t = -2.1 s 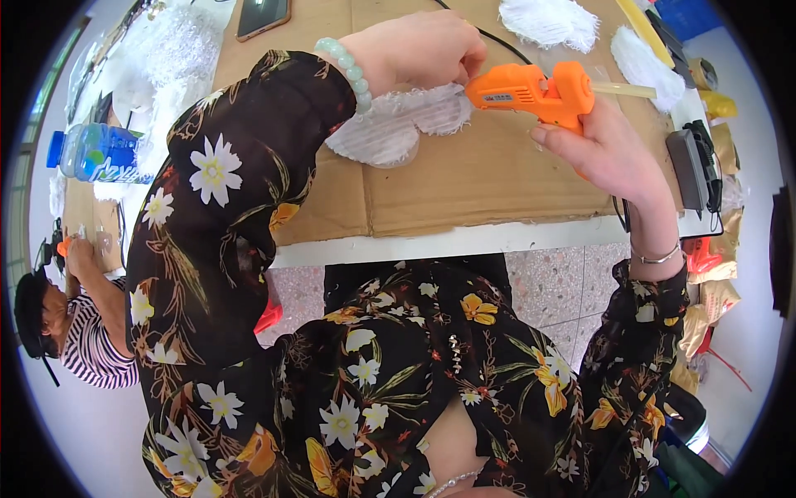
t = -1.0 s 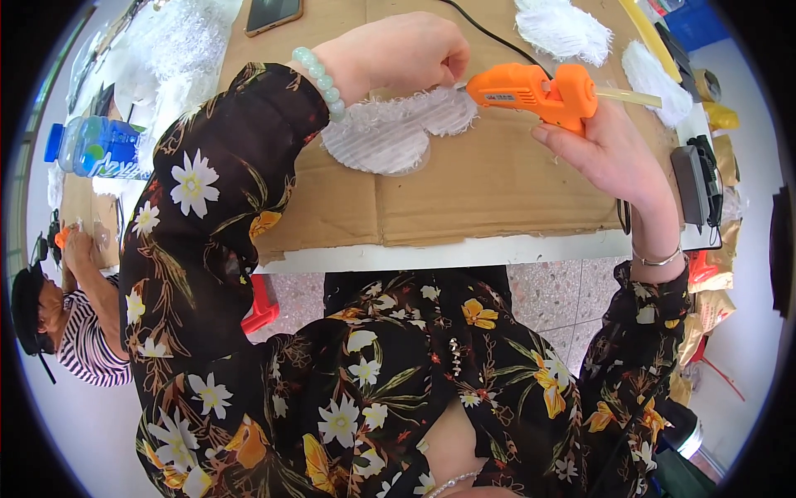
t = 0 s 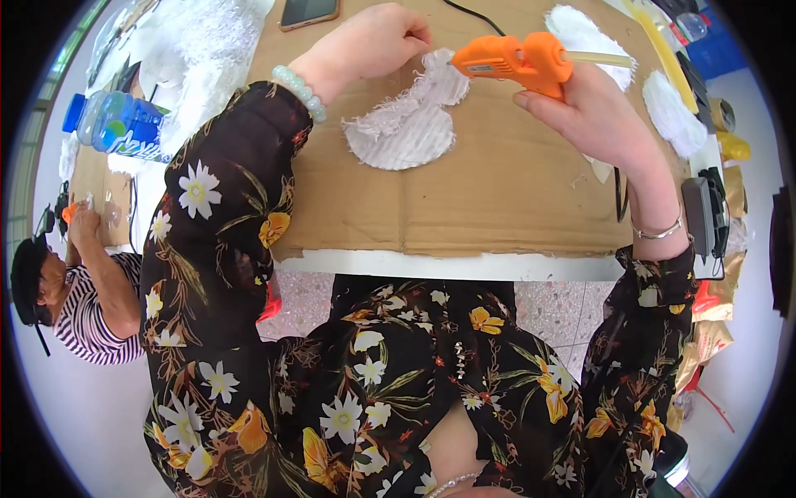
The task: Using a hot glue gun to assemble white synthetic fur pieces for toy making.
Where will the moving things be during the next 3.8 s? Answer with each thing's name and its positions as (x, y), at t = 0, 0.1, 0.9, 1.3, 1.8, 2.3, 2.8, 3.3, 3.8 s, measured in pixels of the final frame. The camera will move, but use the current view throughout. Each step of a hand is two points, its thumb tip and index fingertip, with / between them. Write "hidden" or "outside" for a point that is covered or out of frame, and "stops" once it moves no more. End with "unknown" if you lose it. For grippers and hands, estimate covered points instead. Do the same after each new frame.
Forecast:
orange hot glue gun: (517, 63) (527, 58) (534, 67) (595, 50) (575, 63) (605, 89) (590, 109) (584, 109) (591, 111)
white wing-shaped fur piece: (410, 118) (411, 117) (411, 117) (411, 117) (441, 90) (451, 93) (443, 113) stops
left hand: (417, 46)/(414, 43) (392, 45)/(394, 38) (351, 154)/(379, 129) (410, 213)/(424, 170) (401, 152)/(411, 134) (364, 107)/(381, 90) (366, 159)/(380, 143) (387, 148)/(396, 139) (393, 164)/(407, 150)
right hand: (525, 96)/(535, 84) (533, 94)/(539, 81) (540, 103)/(547, 93) (591, 82)/(584, 85) (567, 86)/(566, 101) (599, 125)/(592, 130) (583, 138)/(576, 129) (578, 136)/(570, 129) (589, 143)/(577, 131)

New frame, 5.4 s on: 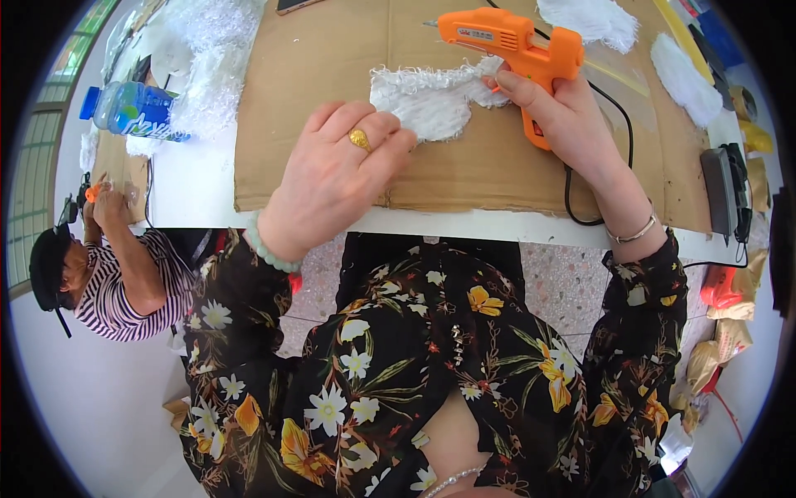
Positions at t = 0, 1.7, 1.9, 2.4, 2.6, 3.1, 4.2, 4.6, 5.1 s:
orange hot glue gun: (517, 50) (550, 11) (517, 12) (498, 6) (487, 7) (509, 48) (493, 42) (490, 45) (493, 51)
white wing-shaped fur piece: (435, 97) (463, 58) (463, 58) (446, 55) (437, 63) (433, 70) (437, 70) (438, 75) (438, 80)
left hand: (390, 164)/(408, 142) (419, 110)/(430, 79) (394, 59)/(406, 39) (411, 61)/(413, 40) (399, 83)/(408, 70) (396, 114)/(410, 88) (440, 141)/(437, 118) stops
right hand: (504, 80)/(499, 62) (532, 54)/(529, 43) (507, 35)/(494, 38) (482, 29)/(470, 30) (471, 31)/(463, 30) (511, 85)/(511, 73) (496, 81)/(505, 70) (492, 80)/(507, 73) (496, 87)/(502, 66)

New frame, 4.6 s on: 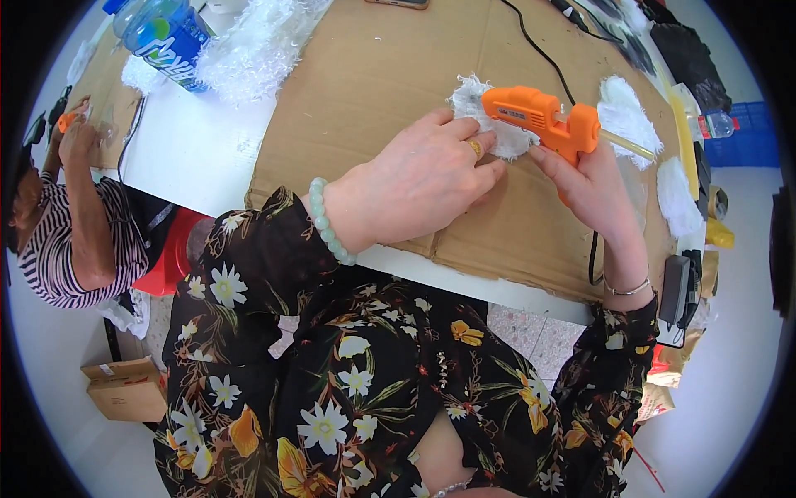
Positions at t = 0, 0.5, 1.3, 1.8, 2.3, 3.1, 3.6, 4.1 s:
orange hot glue gun: (544, 120) (543, 125) (540, 126) (553, 137) (602, 170) (593, 162) (607, 120) (618, 116)
white wing-shaped fur piece: (490, 127) (489, 131) (483, 128) (493, 132) (508, 126) (510, 127) (529, 123) (540, 128)
left hand: (477, 187)/(481, 165) (475, 186)/(478, 167) (461, 83)/(449, 76) (471, 85)/(469, 89) (472, 105)/(475, 101) (465, 129)/(492, 97) (492, 150)/(523, 139) (508, 83)/(544, 83)
right hand: (536, 150)/(545, 146) (536, 157)/(542, 138) (534, 161)/(537, 141) (546, 174)/(552, 156) (590, 199)/(589, 193) (580, 189)/(578, 182) (594, 137)/(580, 134) (577, 142)/(585, 123)

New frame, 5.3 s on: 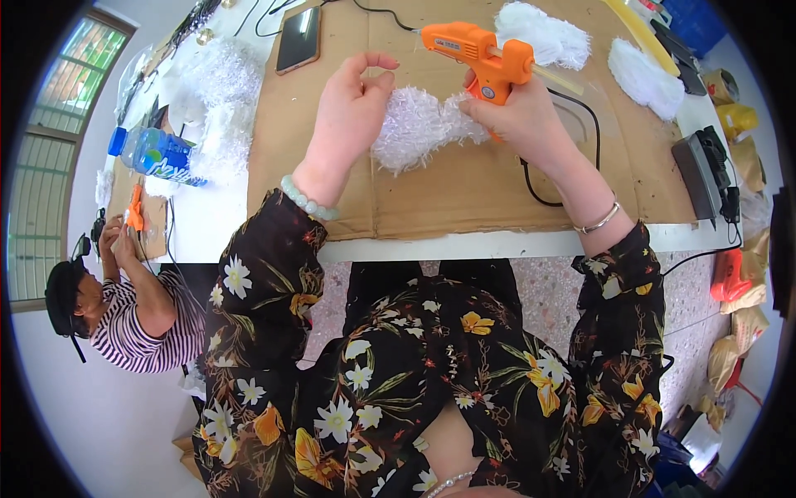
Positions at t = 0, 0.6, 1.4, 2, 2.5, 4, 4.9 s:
orange hot glue gun: (483, 56) (515, 38) (466, 98) (444, 97) (428, 94) (411, 100) (484, 128)
white wing-shaped fur piece: (425, 124) (466, 129) (414, 156) (405, 155) (404, 153) (409, 147) (426, 139)
left hand: (394, 83)/(393, 67) (411, 120)/(443, 103) (421, 212)/(442, 185) (390, 206)/(387, 195) (386, 192)/(387, 181) (407, 210)/(421, 187) (411, 147)/(393, 94)
right hand: (465, 105)/(474, 87) (484, 87)/(492, 68) (457, 158)/(456, 135) (435, 151)/(441, 137) (428, 148)/(428, 130) (432, 134)/(429, 96) (497, 153)/(502, 119)

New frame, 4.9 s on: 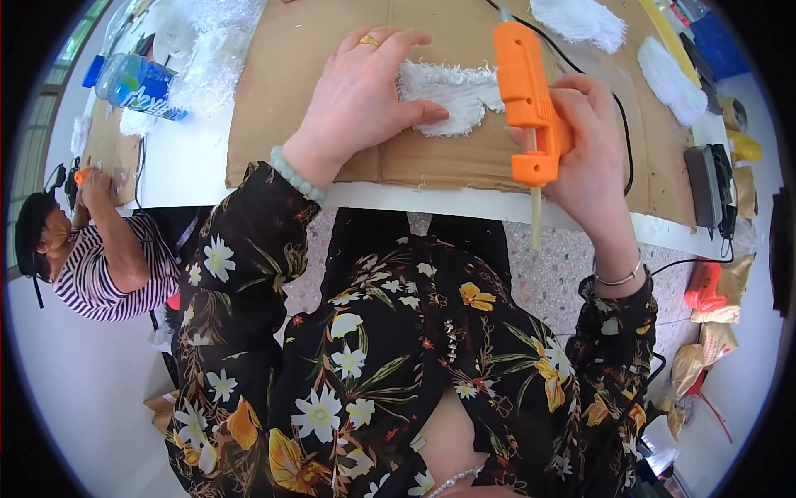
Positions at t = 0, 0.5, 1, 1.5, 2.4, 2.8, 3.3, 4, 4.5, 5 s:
orange hot glue gun: (529, 106) (591, 128) (579, 140) stops
white wing-shaped fur piece: (450, 96) (435, 86) (432, 84) (445, 81) (449, 71) (445, 66) (451, 61) (448, 58) stops
left hand: (432, 100)/(423, 39) (396, 94)/(410, 42) (404, 97)/(408, 41) (419, 89)/(428, 43) (419, 78)/(423, 44) (415, 75)/(411, 38) (423, 67)/(424, 27) (420, 65)/(424, 24) (420, 64)/(427, 20) (422, 60)/(430, 15)
right hand: (528, 132)/(546, 100) (612, 147)/(613, 121) (568, 170)/(547, 120) (450, 170)/(442, 121) (443, 151)/(431, 111) (441, 143)/(431, 111) (435, 143)/(427, 100) (426, 143)/(423, 97) (421, 141)/(411, 97) (416, 137)/(413, 91)

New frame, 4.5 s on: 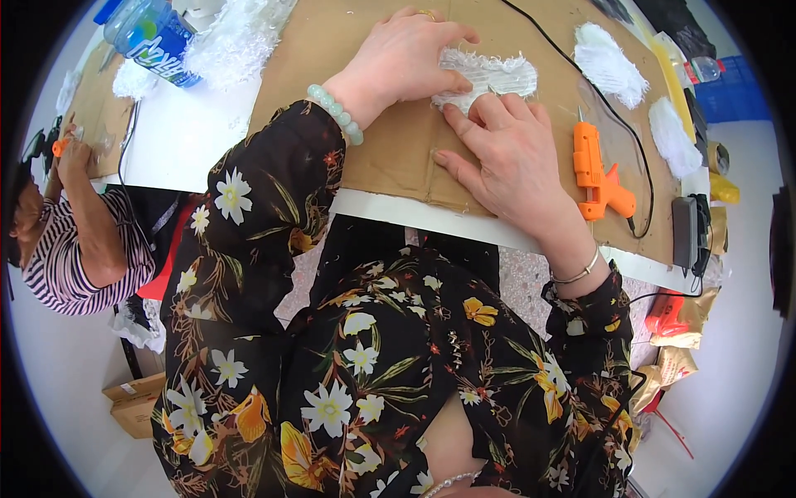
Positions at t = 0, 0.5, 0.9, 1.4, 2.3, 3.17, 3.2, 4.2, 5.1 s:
white wing-shaped fur piece: (485, 76) (486, 74) (481, 79) (485, 79) (488, 79) (492, 79) (492, 79) (473, 73) (489, 107)
left hand: (457, 79)/(472, 38) (460, 75)/(476, 33) (459, 78)/(475, 35) (460, 77)/(475, 35) (462, 80)/(476, 39) (465, 78)/(478, 37) (466, 78)/(478, 37) (449, 76)/(458, 34) (461, 110)/(475, 69)
right hand: (452, 154)/(451, 110) (449, 150)/(455, 105) (477, 166)/(481, 120) (494, 139)/(501, 101) (490, 158)/(494, 114) (465, 164)/(477, 109) (463, 162)/(475, 109) (620, 215)/(614, 161) (604, 200)/(577, 166)

